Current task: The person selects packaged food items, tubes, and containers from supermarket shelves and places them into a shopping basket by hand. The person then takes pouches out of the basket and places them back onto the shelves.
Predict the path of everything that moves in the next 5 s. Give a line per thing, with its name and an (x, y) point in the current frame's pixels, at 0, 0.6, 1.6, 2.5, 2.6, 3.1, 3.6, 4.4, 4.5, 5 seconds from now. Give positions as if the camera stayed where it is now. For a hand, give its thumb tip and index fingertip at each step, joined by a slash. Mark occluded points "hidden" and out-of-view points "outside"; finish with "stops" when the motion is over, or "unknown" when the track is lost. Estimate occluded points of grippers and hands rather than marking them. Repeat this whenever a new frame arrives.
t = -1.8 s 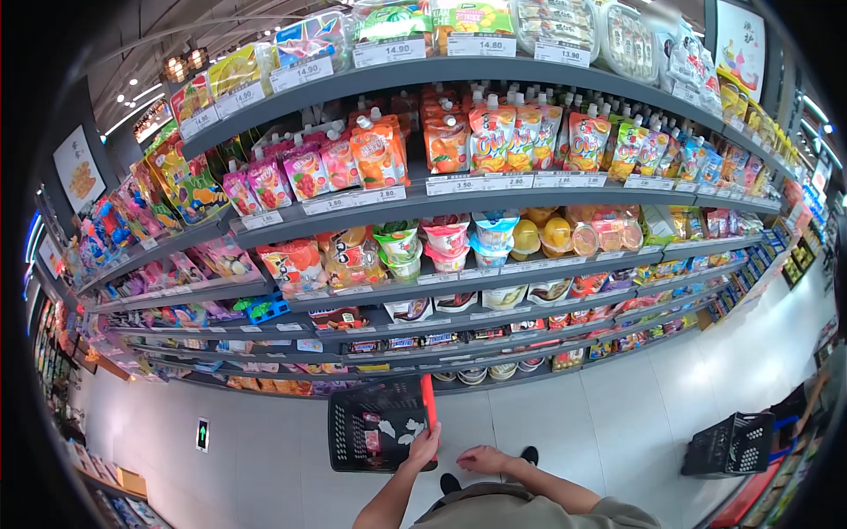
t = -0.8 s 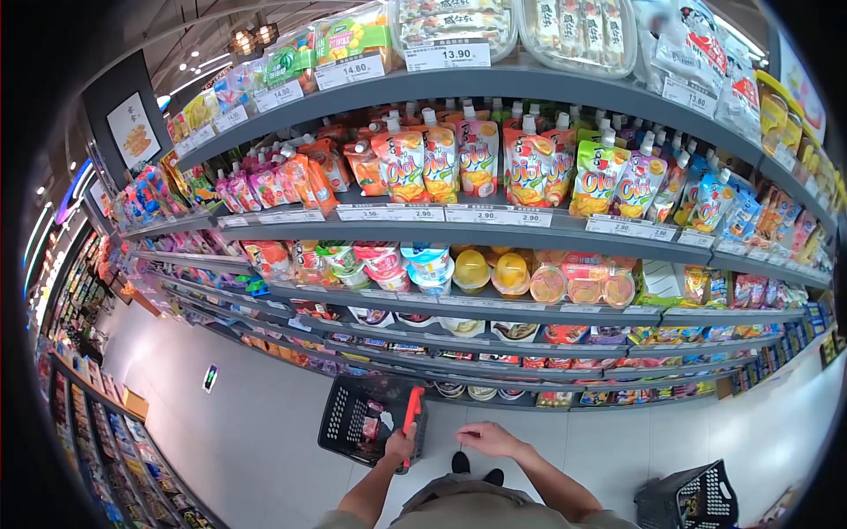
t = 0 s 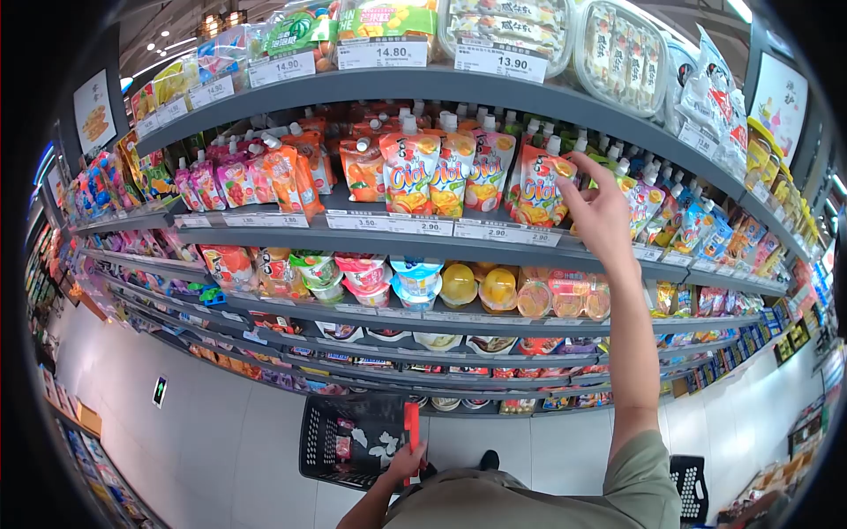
orange Cici jelly pouch: (543, 185) (536, 190) (462, 388) (427, 405) (410, 406) (428, 455) (381, 489) (350, 423) (353, 421) (344, 414)
left hand: (425, 443)/(422, 453) (424, 443)/(422, 455) (452, 426)/(455, 400) (406, 405)/(436, 418) (397, 413)/(414, 440) (416, 449)/(437, 471) (371, 478)/(391, 493) (324, 506)/(335, 511) (318, 504)/(329, 506) (313, 482)/(323, 488)
right hand: (564, 181)/(577, 159) (550, 184)/(556, 182) (477, 360)/(472, 370) (442, 385)/(437, 377) (441, 381)/(440, 364) (443, 438)/(433, 423) (395, 489)/(387, 482) (354, 425)/(359, 428) (356, 423)/(361, 424) (362, 437)/(364, 436)

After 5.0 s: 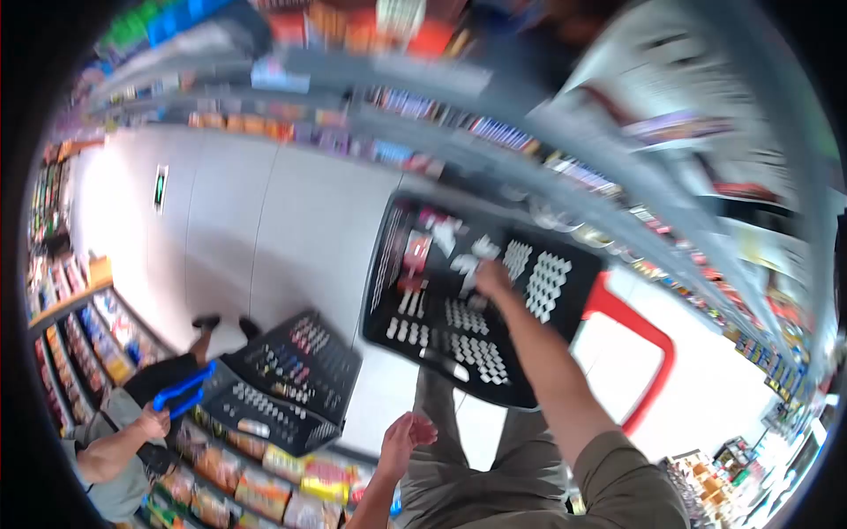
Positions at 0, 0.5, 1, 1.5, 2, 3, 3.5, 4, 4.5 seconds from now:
black shopping basket with red handle: (476, 294) (476, 294) (471, 278) (500, 304) (528, 310) (564, 320) (576, 317) stops
left hand: (407, 415)/(425, 424) (517, 445)/(515, 446) (621, 412)/(591, 407) (662, 432)/(618, 425) (685, 414)/(668, 429) (711, 407)/(693, 414) (717, 405)/(699, 416) (716, 408)/(699, 416) (735, 427)/(725, 419)
right hand: (474, 274)/(476, 270) (597, 521)/(591, 494) (642, 510)/(636, 502) (669, 485)/(664, 478) (703, 463)/(700, 454) (737, 433)/(734, 427) unknown

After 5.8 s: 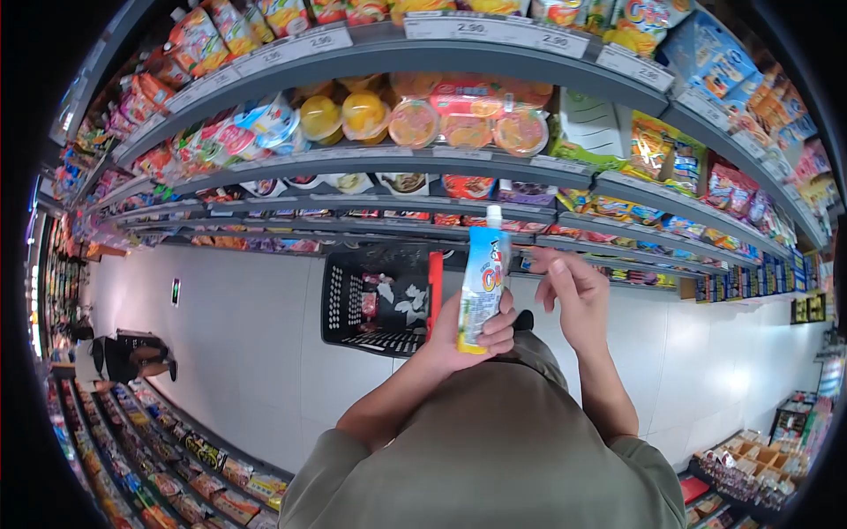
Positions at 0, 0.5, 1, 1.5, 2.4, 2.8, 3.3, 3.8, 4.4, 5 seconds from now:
blue Cici jelly pouch: (483, 287) (492, 320) (491, 372) (375, 365) (372, 283) (369, 282) hidden hidden hidden hidden
left hand: (476, 282)/(500, 308) (492, 321)/(500, 365) (494, 374)/(508, 413) (370, 355)/(390, 361) (343, 438)/(349, 442) (328, 415)/(335, 419) (323, 371)/(327, 377) (404, 327)/(406, 334) (442, 300)/(428, 315) (448, 293)/(449, 316)
right hand: (549, 266)/(539, 250) (521, 291)/(511, 298) (512, 345)/(506, 350) (368, 368)/(374, 365) (377, 288)/(382, 286) (380, 301)/(387, 304) (337, 305)/(345, 321) (482, 388)/(474, 392) (573, 399)/(565, 400) (591, 332)/(589, 327)

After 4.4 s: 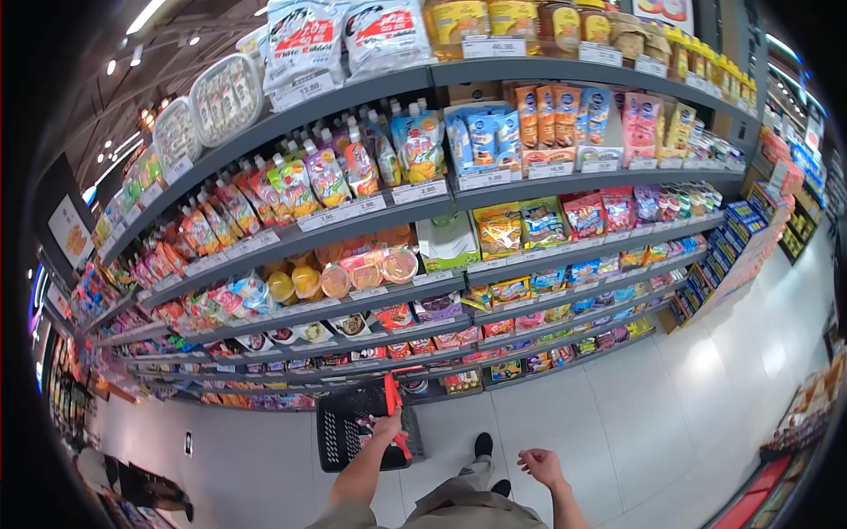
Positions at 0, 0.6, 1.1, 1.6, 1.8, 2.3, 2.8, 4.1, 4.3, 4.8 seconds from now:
black shopping basket with red handle: (367, 426) (362, 429) (377, 428) (414, 419) (426, 421) (432, 419) stops
left hand: (395, 406)/(392, 423) (397, 399)/(405, 418) (408, 399)/(412, 416) (470, 390)/(468, 408) (489, 393)/(485, 413) (500, 389)/(502, 412) (497, 392)/(504, 415) (468, 395)/(482, 408) (460, 404)/(472, 414) (463, 423)/(472, 431)
right hand: (524, 452)/(520, 458) (521, 393)/(520, 390) (528, 387)/(529, 389) (589, 381)/(587, 382) (596, 386)/(595, 387) (573, 391)/(572, 392) (546, 400)/(547, 402) (557, 292)/(556, 294) (551, 161)/(545, 146) (513, 124)/(503, 112)

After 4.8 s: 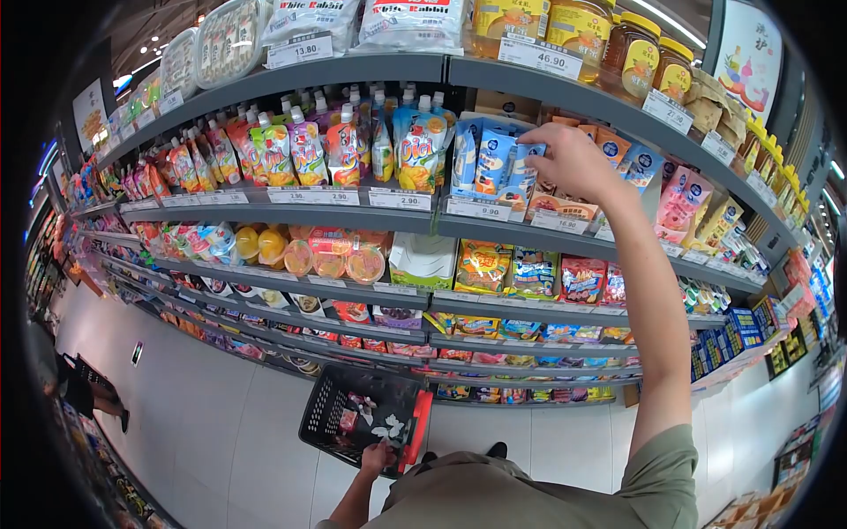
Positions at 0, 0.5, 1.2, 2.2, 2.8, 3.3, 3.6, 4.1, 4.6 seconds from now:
light blue condensed milk tube: (523, 173) (526, 173) (505, 350) (540, 463) (449, 490) (347, 434) (361, 428) (362, 422) hidden
left hand: (384, 439)/(390, 449) (389, 429)/(394, 439) (433, 375)/(469, 390) (540, 490)/(528, 470) (430, 478)/(438, 493) (312, 454)/(315, 463) (288, 498)/(293, 505) (300, 519)/(306, 524) (295, 479)/(298, 484)
right hand: (533, 159)/(526, 140) (547, 144)/(543, 136) (532, 311)/(528, 307) (592, 452)/(569, 424) (473, 490)/(464, 477) (347, 433)/(351, 427) (358, 424)/(363, 423) (357, 419)/(360, 416) (342, 428)/(342, 428)

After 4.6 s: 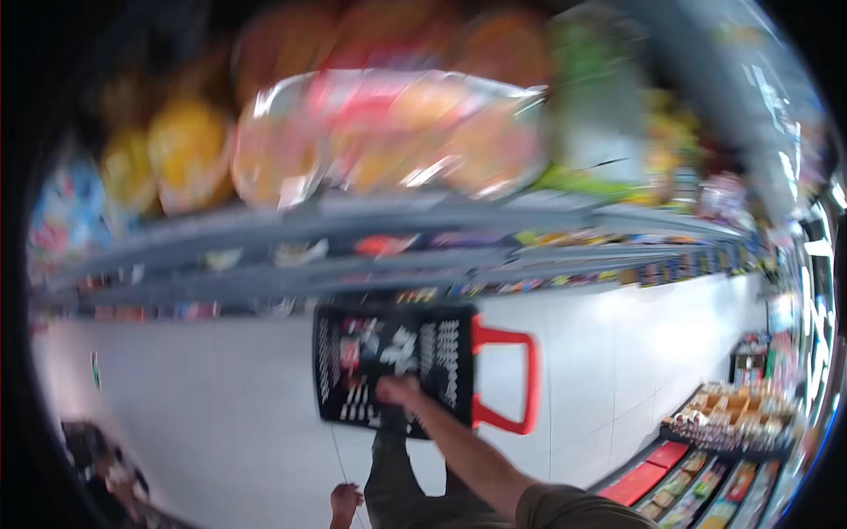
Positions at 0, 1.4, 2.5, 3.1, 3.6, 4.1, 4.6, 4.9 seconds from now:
black shopping basket with red handle: (397, 369) (460, 392) (521, 380) (560, 389) (532, 384) stops
orange condensed milk tube: (809, 133) (809, 133) (809, 133) (809, 133) (809, 133) (821, 150) (799, 308) (769, 326)
left hand: (353, 484)/(357, 487) (556, 395)/(513, 410) (603, 368)/(582, 391) (635, 352)/(611, 377) (585, 385)/(579, 395) (600, 377)/(596, 389) (774, 356)/(767, 334) (771, 374)/(770, 336)
right hand: (379, 392)/(378, 392) (645, 450)/(637, 447) (674, 363)/(666, 359) (757, 314)/(752, 299) unknown

